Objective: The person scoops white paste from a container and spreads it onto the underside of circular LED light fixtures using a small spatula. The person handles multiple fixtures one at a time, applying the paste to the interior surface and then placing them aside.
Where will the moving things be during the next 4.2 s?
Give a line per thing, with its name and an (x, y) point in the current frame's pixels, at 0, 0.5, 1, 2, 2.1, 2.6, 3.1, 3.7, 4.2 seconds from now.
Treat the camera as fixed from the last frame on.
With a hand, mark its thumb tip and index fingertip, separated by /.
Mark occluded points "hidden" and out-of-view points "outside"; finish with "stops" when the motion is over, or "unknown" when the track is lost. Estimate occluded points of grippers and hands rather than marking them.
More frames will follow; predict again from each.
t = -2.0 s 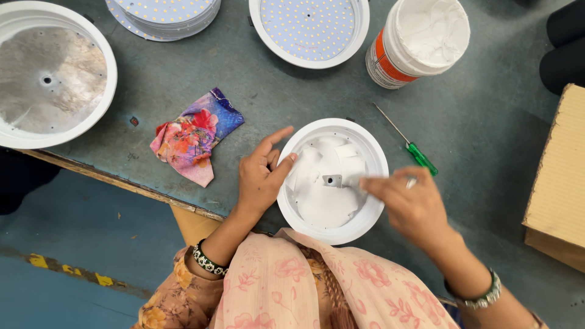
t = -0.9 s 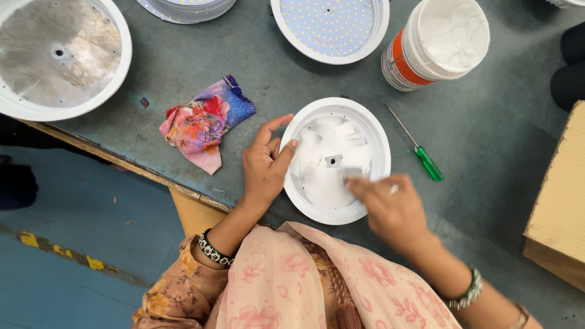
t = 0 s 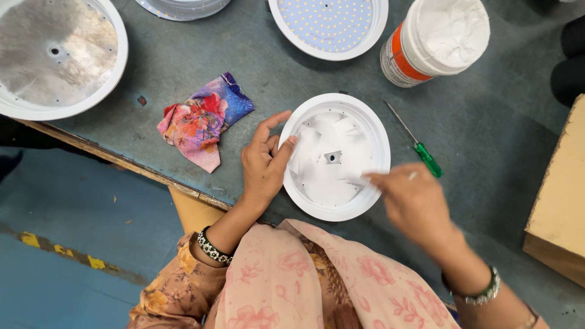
small flat metal spatula: (363, 178) (353, 192) (408, 143) (484, 25) (501, 17) (537, 1) (434, 66) (415, 77) (358, 86)
round flat LED board: outside outside outside (211, 72) (262, 90) (399, 106) (382, 106) (370, 110) (350, 114)
left hand: (292, 138)/(285, 115) (293, 135)/(284, 113) (140, 20)/outside (153, 88)/(176, 63) (204, 98)/(230, 78) (350, 79)/(381, 83) (335, 91)/(359, 86) (353, 112)/(364, 73) (332, 107)/(346, 78)
right hand: (381, 185)/(366, 174) (375, 205)/(365, 192) (418, 148)/(421, 138) (481, 28)/(476, 20) (498, 19)/(486, 11) outside (444, 72)/(442, 53) (411, 71)/(408, 55) (356, 89)/(353, 71)

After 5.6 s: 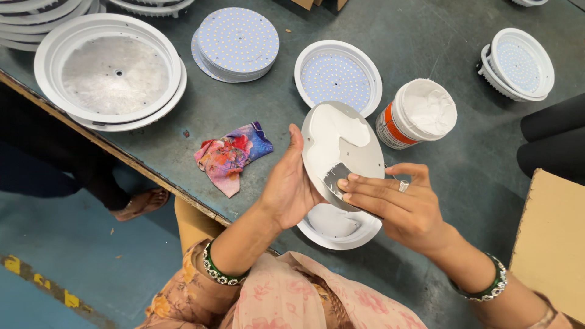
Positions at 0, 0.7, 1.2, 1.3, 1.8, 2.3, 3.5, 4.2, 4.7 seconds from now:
small flat metal spatula: (339, 180) (363, 186) (361, 202) (358, 203) (362, 219) (389, 191) (365, 163) (345, 182) (342, 190)
round flat LED board: (342, 155) (338, 149) (334, 152) (332, 149) (338, 158) (303, 139) (334, 146) (327, 148) (323, 141)
left hand: (290, 126)/(346, 129) (278, 127)/(318, 122) (265, 121)/(319, 125) (262, 122)/(318, 124) (271, 125)/(322, 127) (244, 118)/(295, 111) (289, 122)/(333, 120) (282, 126)/(326, 124) (279, 120)/(319, 113)
right hand: (365, 196)/(349, 195) (381, 211)/(363, 202) (375, 227)/(366, 219) (371, 229)/(366, 222) (377, 245)/(372, 236) (409, 219)/(401, 212) (390, 181)/(381, 168) (370, 192)/(360, 182) (364, 209)/(353, 196)

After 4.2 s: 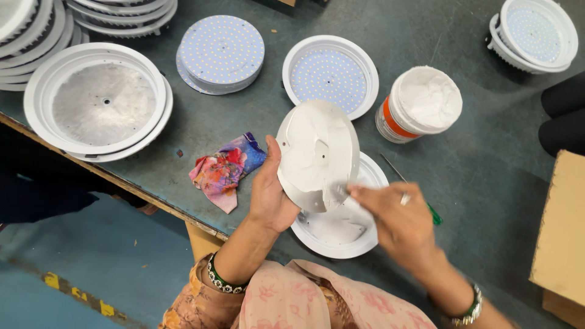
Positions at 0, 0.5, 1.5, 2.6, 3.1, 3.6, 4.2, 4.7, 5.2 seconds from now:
small flat metal spatula: (339, 192) (337, 200) (346, 154) (341, 172) (339, 177) (345, 148) (332, 133) (354, 129) (358, 134)
round flat LED board: (319, 156) (314, 149) (332, 167) (327, 166) (330, 164) (329, 168) (320, 165) (323, 169) (323, 170)
left hand: (268, 139)/(315, 130) (264, 133)/(306, 119) (287, 151)/(333, 143) (279, 149)/(328, 140) (281, 149)/(329, 141) (282, 151)/(330, 144) (275, 155)/(320, 143) (282, 158)/(324, 146) (298, 166)/(318, 129)
right hand: (368, 200)/(354, 192) (363, 218)/(348, 208) (367, 165)/(359, 158) (367, 185)/(359, 178) (364, 193)/(356, 186) (373, 165)/(362, 154) (363, 149)/(345, 133) (366, 134)/(361, 121) (355, 131)/(355, 119)

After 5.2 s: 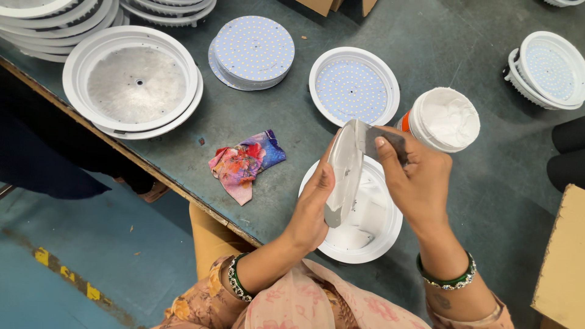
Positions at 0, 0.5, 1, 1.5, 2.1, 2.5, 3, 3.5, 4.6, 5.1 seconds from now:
small flat metal spatula: (382, 143) (355, 153) (331, 160) (330, 175) (328, 199) (336, 209) (348, 209) (349, 228) (381, 157) (349, 170)
round flat LED board: (346, 172) (337, 174) (338, 172) (340, 174) (339, 175) (340, 178) (339, 178) (332, 171) (344, 178) (339, 179)
left hand: (324, 164)/(344, 133) (318, 158)/(338, 132) (303, 151)/(344, 145) (301, 142)/(354, 146) (301, 138)/(351, 142) (299, 136)/(349, 140) (296, 134)/(347, 138) (287, 132)/(332, 130) (316, 164)/(340, 142) (310, 163)/(337, 148)
right hand: (380, 139)/(380, 128) (351, 159)/(351, 140) (352, 179)/(341, 168) (350, 196)/(340, 179) (358, 216)/(341, 213) (368, 222)/(344, 223) (381, 221)/(359, 223) (377, 249)/(360, 241) (379, 161)/(380, 144) (355, 188)/(353, 172)

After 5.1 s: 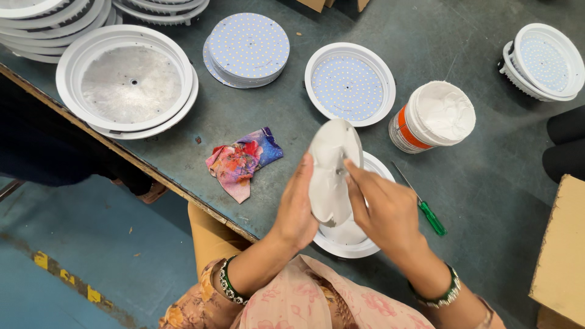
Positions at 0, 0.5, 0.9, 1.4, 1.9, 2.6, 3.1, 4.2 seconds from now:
small flat metal spatula: (344, 163) (362, 152) (355, 169) (360, 153) (363, 170) (356, 184) (353, 153) (359, 190)
round flat LED board: (335, 172) (323, 171) (322, 173) (329, 177) (324, 176) (324, 166) (326, 158) (329, 151)
left hand: (305, 156)/(331, 141) (279, 140)/(320, 139) (279, 141)/(321, 141) (285, 143)/(323, 145) (281, 143)/(320, 146) (287, 136)/(322, 132) (287, 133)/(320, 128) (290, 139)/(317, 127)
right hand: (350, 181)/(348, 165) (380, 168)/(374, 161) (384, 177)/(364, 176) (377, 167)/(369, 163) (393, 180)/(373, 179) (375, 202)/(364, 192) (371, 163)/(363, 154) (371, 214)/(363, 198)

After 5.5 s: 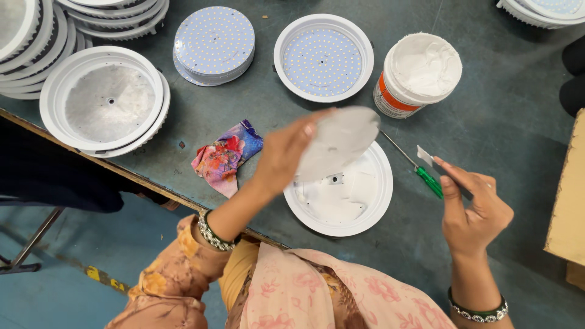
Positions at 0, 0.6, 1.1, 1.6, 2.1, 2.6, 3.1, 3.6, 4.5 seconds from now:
small flat metal spatula: (431, 161) (439, 163) (439, 165) (459, 161) (442, 157) (438, 159) (427, 164) (435, 164) (453, 64)
round white light housing: (335, 180) (335, 180) (335, 180) (334, 183) (323, 105) (332, 45) (325, 52) stops
round flat LED board: (333, 144) (337, 179) (338, 179) (333, 181) (320, 104) (330, 47) (324, 55) stops
colorful floral cloth: (226, 156) (226, 156) (226, 156) (226, 156) (226, 156) (226, 156) (240, 167) (239, 146) (239, 146)
round white light housing: (102, 98) (102, 98) (102, 98) (102, 98) (102, 98) (102, 98) (102, 98) (102, 98) (137, 117)
left hand: (314, 129)/(330, 116) (343, 220)/(362, 202) (338, 207)/(356, 196) (289, 161)/(282, 142) (272, 84)/(272, 73) (285, 39)/(273, 36) (221, 168)/(230, 151) (226, 132)/(209, 130) (155, 146)/(146, 138)
right hand: (445, 172)/(447, 170) (450, 176)/(453, 170) (448, 173)/(452, 169) (470, 170)/(473, 166) (457, 160)/(459, 158) (451, 160)/(454, 158) (440, 165)/(441, 165) (444, 163)/(439, 158) (463, 69)/(450, 62)

